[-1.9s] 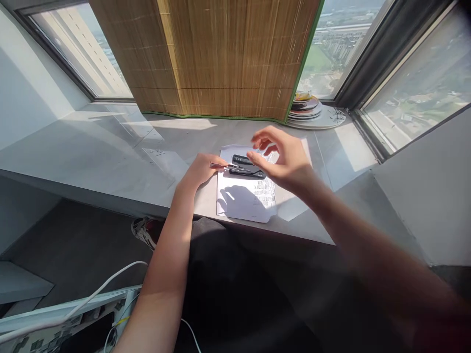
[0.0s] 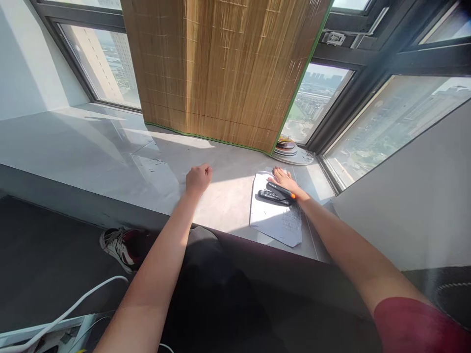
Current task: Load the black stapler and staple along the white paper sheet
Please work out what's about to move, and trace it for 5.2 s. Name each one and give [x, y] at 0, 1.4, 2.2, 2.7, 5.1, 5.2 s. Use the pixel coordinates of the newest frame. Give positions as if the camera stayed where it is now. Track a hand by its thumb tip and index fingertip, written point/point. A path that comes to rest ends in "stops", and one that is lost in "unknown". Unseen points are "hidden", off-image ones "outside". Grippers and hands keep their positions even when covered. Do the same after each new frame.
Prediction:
black stapler: [277, 194] [262, 190] [244, 185] [240, 184] [271, 209] [271, 209]
white paper sheets with handwriting: [276, 209] [260, 205] [243, 201] [239, 192] stops
left hand: [209, 169]/[209, 177] [214, 176]/[215, 183] [223, 180]/[230, 179] [222, 182]/[222, 182] [260, 219]/[262, 200] [260, 218]/[262, 201]
right hand: [268, 177]/[271, 170] [257, 173]/[260, 166] [241, 170]/[245, 163] [264, 169]/[264, 162] [263, 196]/[264, 203] unknown

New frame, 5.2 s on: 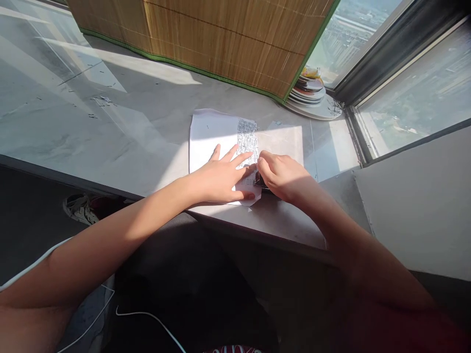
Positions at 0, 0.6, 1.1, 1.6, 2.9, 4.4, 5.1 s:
black stapler: [270, 181] [269, 182] [274, 182] [278, 182] [237, 145] [162, 134] [223, 151]
white paper sheets with handwriting: [224, 157] [224, 157] [224, 157] [224, 157] [224, 157] [151, 145] [217, 167]
left hand: [254, 196]/[260, 171] [252, 197]/[260, 172] [247, 194]/[255, 159] [249, 193]/[253, 159] [188, 112]/[197, 121] [81, 167]/[84, 170] [164, 131]/[170, 140]

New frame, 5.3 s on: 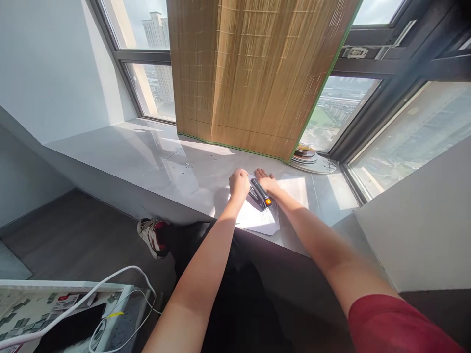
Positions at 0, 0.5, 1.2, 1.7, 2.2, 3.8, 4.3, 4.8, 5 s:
black stapler: [259, 194] [259, 195] [260, 192] [259, 192] [259, 192] [262, 191] [264, 193] [268, 199] [271, 200]
left hand: [241, 176]/[247, 178] [248, 190]/[253, 187] [246, 189]/[248, 185] [228, 169]/[235, 177] unknown
right hand: [254, 180]/[254, 171] [268, 173]/[264, 176] [272, 188]/[271, 187] unknown

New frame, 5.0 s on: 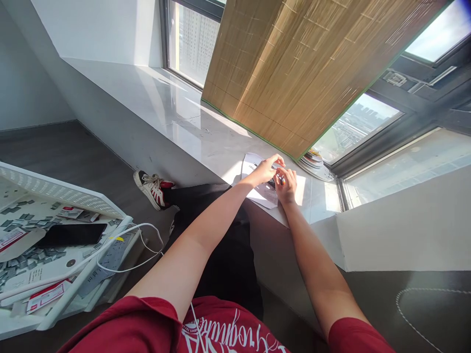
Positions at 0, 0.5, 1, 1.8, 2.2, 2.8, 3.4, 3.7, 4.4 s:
black stapler: [275, 181] [274, 178] [274, 178] [274, 178] [274, 178] [274, 178] [270, 172] stops
left hand: [276, 171]/[283, 166] [278, 159]/[277, 162] [279, 161]/[278, 168] [208, 132]/[211, 130] [230, 136]/[233, 134] [232, 143]/[235, 142] [248, 143]/[248, 142] [260, 154]/[257, 154] [256, 165]/[256, 164]
right hand: [275, 174]/[275, 171] [298, 166]/[300, 169] [295, 168]/[296, 171] [290, 172]/[290, 177] [291, 170]/[293, 175] [282, 155]/[290, 168] [263, 171]/[270, 170] stops

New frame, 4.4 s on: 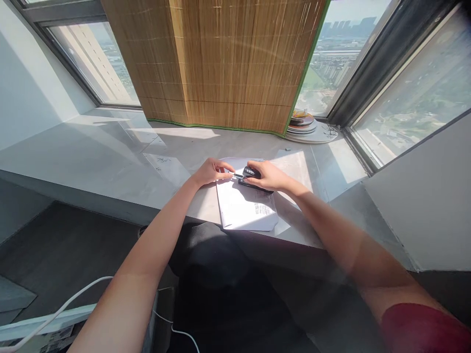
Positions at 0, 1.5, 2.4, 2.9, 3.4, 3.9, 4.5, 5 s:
black stapler: [254, 177] [260, 176] [251, 183] [285, 187] [268, 185] [250, 183] [284, 182] [282, 185]
white paper sheets with handwriting: [246, 195] [246, 195] [249, 194] [281, 198] [262, 199] [246, 199] [244, 193] [240, 192]
left hand: [234, 177]/[234, 174] [232, 175]/[234, 174] [223, 162]/[218, 164] [220, 164]/[219, 164] [224, 167]/[224, 167] [228, 167]/[230, 161] [221, 162]/[221, 159] [260, 215]/[267, 200]
right hand: [244, 180]/[252, 176] [249, 176]/[261, 175] [241, 182]/[250, 180] [278, 168]/[280, 178] unknown

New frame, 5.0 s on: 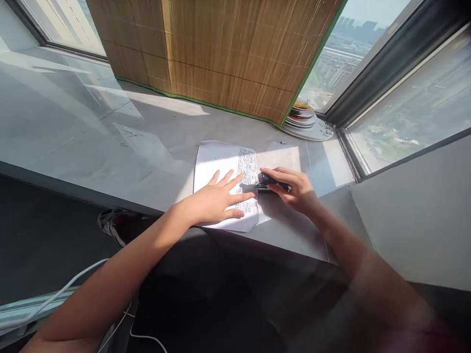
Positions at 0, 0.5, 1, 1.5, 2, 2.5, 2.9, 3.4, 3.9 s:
black stapler: [274, 182] [273, 188] [274, 198] [273, 200] [271, 202] stops
left hand: [245, 214]/[255, 196] [242, 208]/[249, 196] [246, 216]/[252, 194] [246, 216]/[254, 194] [247, 216]/[252, 194] [246, 216]/[253, 194] [245, 215]/[253, 194] [242, 203]/[243, 208] [244, 204]/[240, 209]
right hand: [270, 183]/[259, 170] [267, 189]/[257, 175] [268, 201]/[260, 190] [265, 204]/[257, 199] [263, 204]/[255, 200] [263, 206]/[253, 201] [262, 207]/[249, 206] [261, 205]/[252, 204] [261, 205]/[252, 203]

